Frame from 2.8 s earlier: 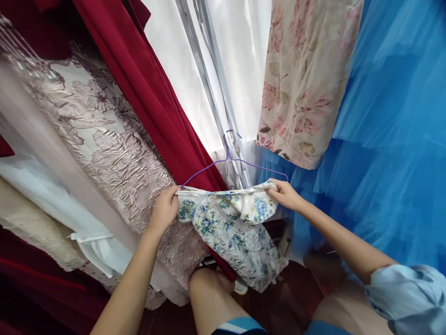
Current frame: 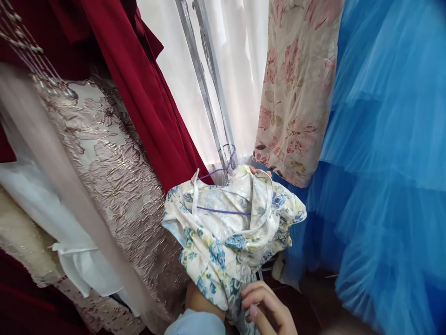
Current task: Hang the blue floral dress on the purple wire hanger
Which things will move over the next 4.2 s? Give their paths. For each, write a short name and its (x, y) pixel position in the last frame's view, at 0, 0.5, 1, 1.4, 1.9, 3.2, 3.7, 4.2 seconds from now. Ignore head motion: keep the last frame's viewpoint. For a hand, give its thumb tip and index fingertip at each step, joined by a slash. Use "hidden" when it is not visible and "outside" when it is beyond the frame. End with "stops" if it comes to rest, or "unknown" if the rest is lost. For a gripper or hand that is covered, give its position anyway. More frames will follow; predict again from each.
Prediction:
blue floral dress: (233, 251) (241, 244) (240, 240) (239, 242) (249, 233) (253, 228) (251, 232) (247, 225)

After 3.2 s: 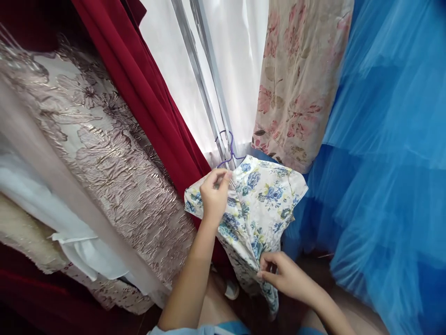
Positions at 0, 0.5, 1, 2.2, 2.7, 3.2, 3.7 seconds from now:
blue floral dress: (251, 214) (249, 219) (245, 211) (277, 229) (289, 264) (263, 238) (229, 223)
left hand: (229, 174)/(230, 175) (235, 193)/(244, 185) (188, 168)/(183, 161) (261, 210)/(270, 209) (272, 272)/(277, 255) (220, 241)/(225, 241) (187, 204)/(193, 196)
right hand: (260, 273)/(264, 277) (240, 192)/(240, 200) (248, 204)/(254, 210) (266, 224)/(266, 228) (271, 223)/(272, 229) (267, 178)/(268, 184) (260, 183)/(260, 190)

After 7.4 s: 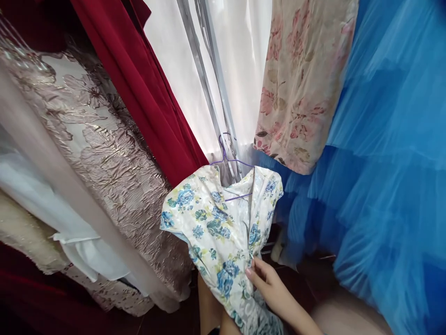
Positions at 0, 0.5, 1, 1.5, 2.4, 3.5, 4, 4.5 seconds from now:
blue floral dress: (226, 237) (240, 228) (242, 227) (241, 229) (248, 218) (243, 215) (234, 208) (236, 211)
right hand: (247, 270)/(252, 279) (257, 274)/(269, 286) (261, 276)/(269, 288) (259, 277)/(270, 287) (261, 271)/(272, 281) (235, 185)/(236, 194) (236, 193)/(235, 197) (237, 189)/(240, 194)

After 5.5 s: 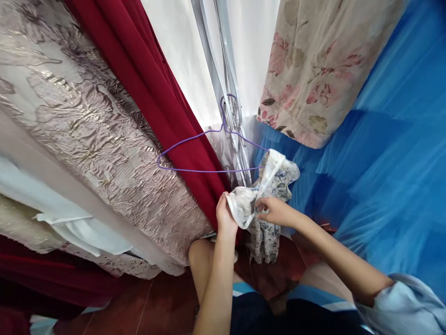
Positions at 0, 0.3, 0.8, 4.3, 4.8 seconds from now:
blue floral dress: (266, 200) (276, 229) (266, 230) hidden (234, 209)
purple wire hanger: (220, 151) (220, 151) (220, 151) hidden (257, 129)
left hand: (228, 193)/(231, 194) (265, 202)/(267, 197) (226, 235)/(229, 229) unknown
right hand: (259, 217)/(257, 212) (262, 225)/(260, 219) (269, 181)/(270, 183) (268, 262)/(262, 236) (272, 237)/(271, 221)

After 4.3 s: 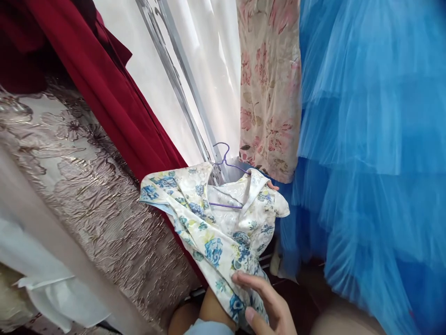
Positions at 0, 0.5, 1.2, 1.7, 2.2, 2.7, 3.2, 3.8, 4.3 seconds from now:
blue floral dress: hidden (219, 253) (237, 242) (233, 240) (232, 240) (229, 240) (226, 242) (242, 229) (243, 228)
right hand: (245, 311)/(241, 281) (255, 281)/(255, 263) (250, 292)/(253, 297) (252, 259)/(253, 263) (251, 269)/(254, 276) (248, 230)/(246, 233) (233, 181)/(233, 182) (230, 195)/(233, 203) (229, 212)/(233, 216)

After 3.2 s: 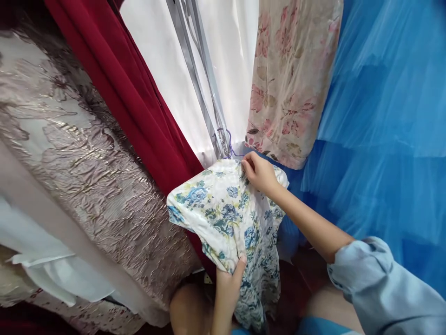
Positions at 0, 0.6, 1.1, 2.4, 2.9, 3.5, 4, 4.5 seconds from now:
blue floral dress: (236, 223) (255, 210) (254, 209) (271, 233) (285, 250) (260, 239) (236, 232) (230, 235)
left hand: (241, 252)/(229, 240) (238, 174)/(242, 172) (221, 165)/(223, 164) (266, 201)/(272, 193) (265, 261)/(272, 253) (223, 271)/(232, 239) (179, 228)/(186, 224) (177, 198)/(180, 193)
right hand: (244, 162)/(244, 163) (244, 175)/(246, 184) (238, 194)/(242, 198) (260, 206)/(255, 201) (276, 190)/(269, 189) (269, 166)/(262, 173) (253, 183)/(257, 187) (253, 189)/(262, 194)

